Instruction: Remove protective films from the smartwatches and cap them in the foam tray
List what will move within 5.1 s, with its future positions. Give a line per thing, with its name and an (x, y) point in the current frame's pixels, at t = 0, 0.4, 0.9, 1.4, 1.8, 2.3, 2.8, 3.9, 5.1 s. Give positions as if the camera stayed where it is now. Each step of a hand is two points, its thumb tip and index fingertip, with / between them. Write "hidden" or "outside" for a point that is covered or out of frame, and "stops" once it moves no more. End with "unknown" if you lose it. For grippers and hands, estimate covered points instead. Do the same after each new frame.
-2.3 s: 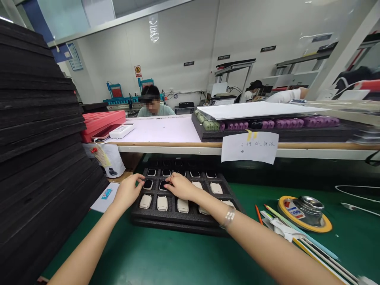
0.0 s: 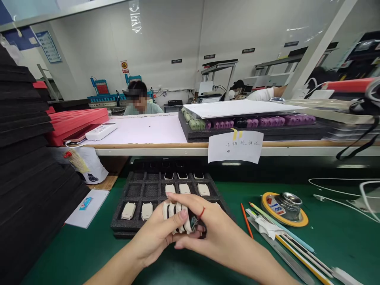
cream smartwatch: (192, 221) (204, 231) (204, 234) (200, 237) (206, 245) (209, 237) (209, 240) (198, 236) (197, 229)
cream smartwatch: (181, 219) (194, 228) (194, 232) (190, 233) (198, 246) (199, 234) (199, 236) (189, 236) (191, 233)
cream smartwatch: (173, 215) (185, 228) (185, 231) (180, 234) (189, 249) (189, 232) (188, 232) (179, 241) (180, 236)
cream smartwatch: (166, 212) (176, 229) (175, 230) (171, 233) (179, 254) (178, 231) (177, 229) (170, 245) (174, 243)
orange plastic pry stick: (246, 220) (246, 220) (246, 220) (246, 220) (246, 220) (246, 220) (246, 220) (246, 220) (283, 200)
left hand: (187, 207)/(187, 202) (175, 204)/(190, 209) (212, 263)/(201, 220) (212, 264)/(204, 227) (212, 264)/(220, 241) (208, 258)/(204, 223) (198, 239)/(199, 217) (201, 250)/(194, 214) (195, 241)/(196, 214)
right hand: (179, 240)/(169, 193) (176, 249)/(179, 185) (176, 254)/(181, 182) (180, 279)/(182, 197) (180, 271)/(180, 183) (180, 257)/(194, 181) (180, 246)/(190, 182) (209, 208)/(182, 182) (276, 200)/(271, 206)

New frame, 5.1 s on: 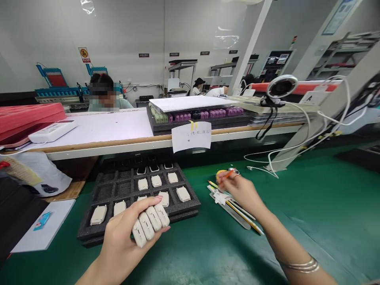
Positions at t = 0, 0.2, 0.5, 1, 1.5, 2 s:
orange plastic pry stick: (227, 175) (258, 167) (242, 184) (180, 248) (176, 245) (176, 249)
left hand: (161, 226)/(160, 201) (162, 224)/(161, 202) (162, 223)/(161, 202) (160, 221)/(155, 200) (155, 218)/(155, 197) (155, 219)/(157, 200)
right hand: (223, 176)/(221, 181) (249, 163)/(240, 170) unknown

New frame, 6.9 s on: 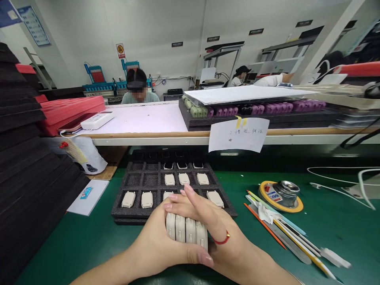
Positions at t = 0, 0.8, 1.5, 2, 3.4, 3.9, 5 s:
cream smartwatch: (201, 233) (194, 223) (193, 225) (193, 223) hidden (198, 187) (198, 187)
cream smartwatch: (191, 230) (181, 224) (178, 223) (177, 222) (180, 213) (184, 224) (187, 231)
cream smartwatch: (180, 228) (173, 224) (169, 223) (170, 222) (167, 219) (169, 227) (171, 226)
cream smartwatch: (170, 226) (165, 224) (163, 222) (163, 220) (161, 222) (165, 229) hidden
clear protective film: hidden hidden (227, 199) (194, 224) hidden hidden hidden
left hand: (218, 266)/(201, 207) (186, 212)/(202, 214) (180, 213)/(204, 210) (181, 216)/(196, 208) (169, 185)/(188, 201) (176, 194)/(196, 213) (181, 200)/(190, 223)
right hand: (180, 239)/(188, 190) (199, 236)/(208, 235) (242, 210)/(247, 208) (213, 248)/(197, 242) (189, 232)/(190, 206) (231, 183)/(230, 193) (180, 245)/(176, 204)

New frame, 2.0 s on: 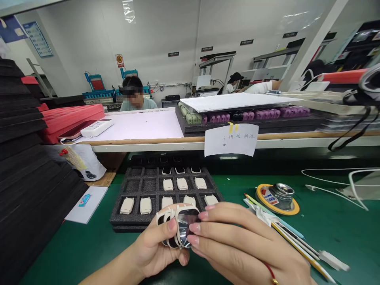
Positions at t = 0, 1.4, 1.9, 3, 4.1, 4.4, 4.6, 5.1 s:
cream smartwatch: (188, 226) hidden (195, 191) stops
cream smartwatch: (173, 226) (175, 217) (180, 228) (182, 234) (154, 184) (152, 185) (151, 185) (146, 187)
cream smartwatch: (166, 226) (165, 224) (167, 231) (168, 230) (133, 194) (140, 189) (157, 197) (177, 223)
cream smartwatch: (160, 224) (159, 227) (162, 233) hidden (133, 207) (134, 205) (147, 208) (163, 231)
left hand: (177, 219)/(191, 211) (166, 190)/(185, 205) (173, 198)/(192, 217) (177, 204)/(186, 227) (133, 180)/(139, 183) (134, 174)/(148, 176) (148, 179)/(166, 186) (168, 192)/(186, 218)
right hand: (207, 250)/(191, 244) (185, 236)/(186, 209) (222, 186)/(222, 196) (177, 249)/(172, 208) (153, 190)/(151, 179) (148, 180)/(144, 173) (176, 180)/(172, 175) (174, 237)/(180, 223)

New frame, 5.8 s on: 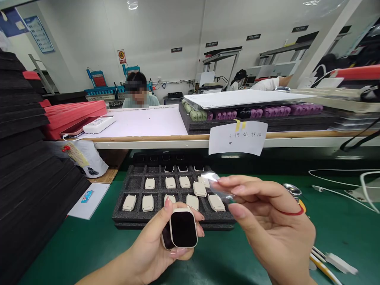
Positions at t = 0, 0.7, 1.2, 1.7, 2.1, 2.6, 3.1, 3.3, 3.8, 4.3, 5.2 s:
cream smartwatch: (183, 228) (183, 228) (184, 229) (184, 229) (190, 226) (205, 185) (203, 185) (202, 186) (199, 187) stops
cream smartwatch: (167, 236) (166, 236) (167, 237) (167, 238) (170, 231) (164, 223) (175, 212) (179, 219) (185, 230) stops
clear protective film: (215, 187) (201, 223) (192, 227) (183, 230) hidden hidden hidden hidden hidden hidden hidden
clear protective film: hidden hidden hidden hidden hidden hidden hidden hidden (223, 195) (198, 207) hidden
left hand: (173, 194)/(200, 220) (170, 193)/(197, 222) (172, 196)/(197, 220) (173, 198)/(194, 224) (174, 195)/(197, 222) (178, 196)/(181, 196) (170, 189)/(188, 209) (169, 189)/(190, 213) (173, 194)/(207, 216) (173, 195)/(201, 223) (173, 192)/(190, 215)
right hand: (230, 198)/(235, 195) (212, 242)/(197, 242) unknown

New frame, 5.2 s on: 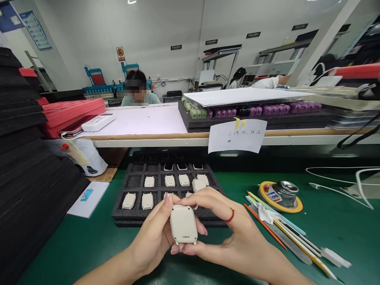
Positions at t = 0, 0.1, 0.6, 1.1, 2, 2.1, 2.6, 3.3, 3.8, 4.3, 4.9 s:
cream smartwatch: hidden hidden hidden (186, 183) (131, 182) (131, 182) (131, 182) (131, 182) (131, 182) (131, 182) hidden
cream smartwatch: (199, 184) (199, 184) (191, 181) (188, 179) (137, 169) (137, 169) (137, 169) (137, 169) (137, 169) (137, 169) hidden
cream smartwatch: (183, 226) (183, 224) (199, 184) (187, 176) (165, 171) (162, 170) (153, 168) (153, 168) (153, 168) (153, 168) hidden
cream smartwatch: (168, 166) (168, 166) (168, 166) (168, 166) (167, 166) (167, 166) (166, 166) (180, 164) (179, 164) (197, 164) (198, 159)
cream smartwatch: (182, 166) (182, 166) (182, 166) hidden hidden hidden hidden (178, 168) (178, 167) (195, 166) (193, 160)
cream smartwatch: (198, 166) (198, 166) (198, 166) (198, 166) (198, 166) (198, 166) (198, 166) (198, 166) (198, 166) (198, 168) (190, 162)
left hand: (172, 190)/(190, 212) (172, 190)/(189, 212) (181, 202)/(185, 207) (188, 239)/(185, 230) (155, 203)/(150, 203) (140, 181)/(137, 185) (140, 178)/(133, 176) (134, 168)/(129, 167) (144, 157)/(141, 154) (138, 161)/(134, 158) (140, 157)/(146, 160)
right hand: (182, 245)/(179, 205) (183, 244)/(178, 205) (199, 186)/(197, 175) (188, 186)/(179, 178) (143, 169)/(142, 163) (148, 172)/(147, 165) (159, 165)/(159, 161) (177, 164)/(176, 161) (176, 162)/(175, 159) (192, 163)/(192, 160) (190, 162)/(191, 155)

